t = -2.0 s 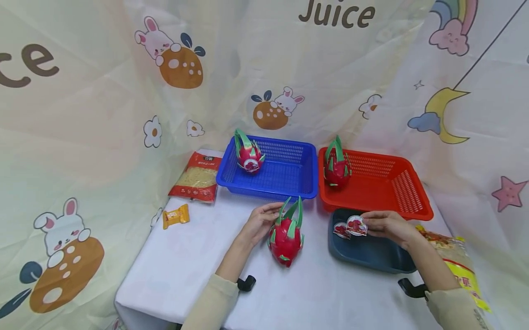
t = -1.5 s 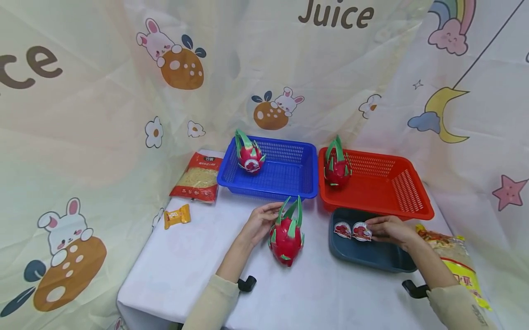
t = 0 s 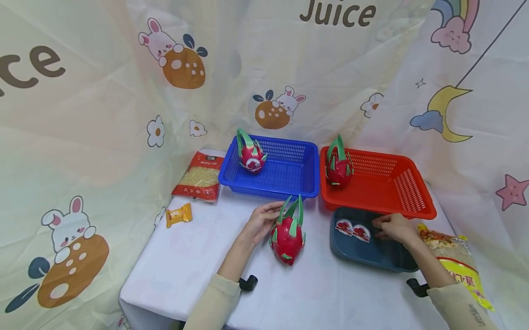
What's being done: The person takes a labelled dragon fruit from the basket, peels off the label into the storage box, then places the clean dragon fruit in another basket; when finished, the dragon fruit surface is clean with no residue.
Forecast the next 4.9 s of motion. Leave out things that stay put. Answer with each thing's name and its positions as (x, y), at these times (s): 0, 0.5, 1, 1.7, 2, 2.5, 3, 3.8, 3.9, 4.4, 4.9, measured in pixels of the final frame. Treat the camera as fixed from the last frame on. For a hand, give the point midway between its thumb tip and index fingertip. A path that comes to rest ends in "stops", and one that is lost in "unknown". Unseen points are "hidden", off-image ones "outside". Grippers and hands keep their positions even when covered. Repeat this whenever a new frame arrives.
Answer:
pink dragon fruit with green leaves: (288, 237) (288, 238) (288, 238) (292, 238) (296, 238) (311, 225) (336, 196) (365, 177) stops
left hand: (283, 210) (283, 210) (284, 210) (284, 211) (287, 208) (291, 203) (303, 205) (320, 202) stops
right hand: (378, 225) (347, 219) (313, 212) (302, 213) (305, 209) (324, 196) (357, 168) unknown

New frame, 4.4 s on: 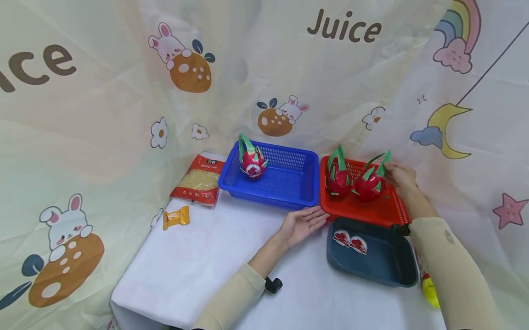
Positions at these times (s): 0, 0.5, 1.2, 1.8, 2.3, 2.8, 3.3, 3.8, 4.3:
left hand: (318, 210) (317, 210) (317, 211) (288, 212) (259, 205) (243, 203) (233, 199) (227, 195) (231, 195)
right hand: (386, 162) (381, 166) (389, 166) (353, 153) (299, 152) (269, 144) (259, 143) (255, 143) (268, 149)

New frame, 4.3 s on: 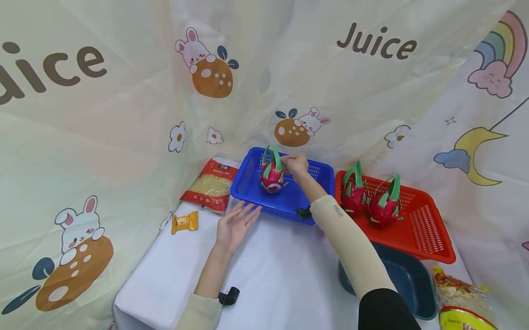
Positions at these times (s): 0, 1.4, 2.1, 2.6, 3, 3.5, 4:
pink dragon fruit with green leaves: (273, 175) (285, 174) (305, 181) (306, 207) (308, 232) (310, 247) (311, 249)
red and white sticker label: (273, 186) (277, 185) (297, 195) (300, 224) (303, 250) (307, 263) (307, 265)
left hand: (244, 204) (247, 203) (247, 204) (247, 203) (248, 203) (253, 205) (273, 215)
right hand: (284, 158) (299, 157) (324, 156) (325, 183) (323, 207) (324, 222) (324, 223)

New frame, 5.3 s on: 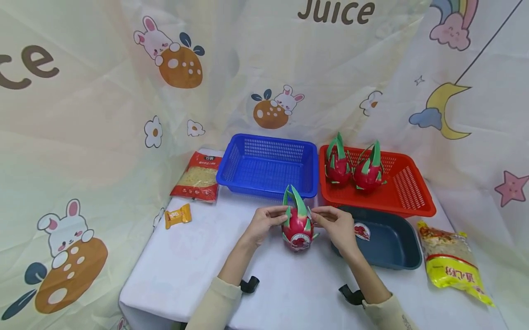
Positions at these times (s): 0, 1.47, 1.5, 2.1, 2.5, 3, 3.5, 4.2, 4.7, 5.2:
red and white sticker label: (300, 241) (302, 245) (302, 245) (301, 247) (303, 249) (305, 248) (306, 248) (310, 250) (333, 234) (355, 228)
right hand: (315, 213) (311, 243) (311, 243) (312, 243) (313, 244) (314, 243) (318, 242) (324, 244) (347, 228) (367, 223)

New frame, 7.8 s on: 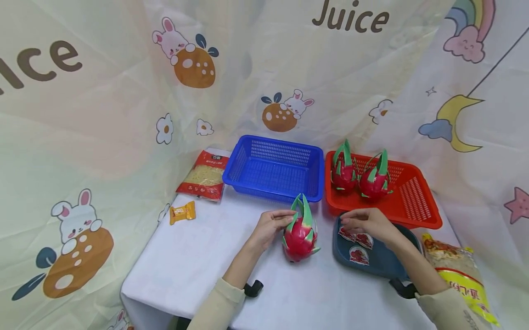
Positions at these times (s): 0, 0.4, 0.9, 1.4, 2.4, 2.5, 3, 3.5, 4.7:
pink dragon fruit with green leaves: (300, 237) (299, 237) (300, 237) (300, 238) (359, 204) (371, 199) (393, 189) (403, 191) hidden
left hand: (296, 217) (296, 217) (297, 217) (296, 217) (303, 208) (306, 208) (322, 205) (329, 202) unknown
right hand: (346, 222) (322, 210) (315, 212) (313, 214) (388, 185) (403, 181) (425, 172) (428, 173) unknown

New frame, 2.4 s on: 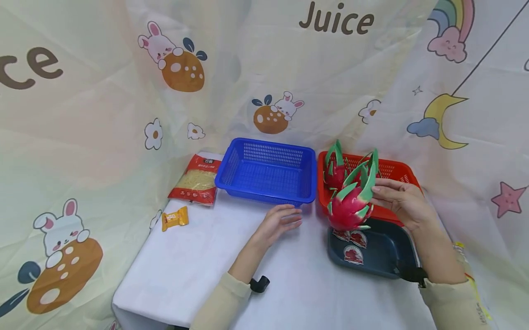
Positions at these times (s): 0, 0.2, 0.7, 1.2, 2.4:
pink dragon fruit with green leaves: (350, 204) (362, 199) (384, 188) (393, 189) hidden
left hand: (296, 210) (299, 209) (315, 206) (321, 202) unknown
right hand: (378, 184) (393, 180) (413, 170) (417, 171) unknown

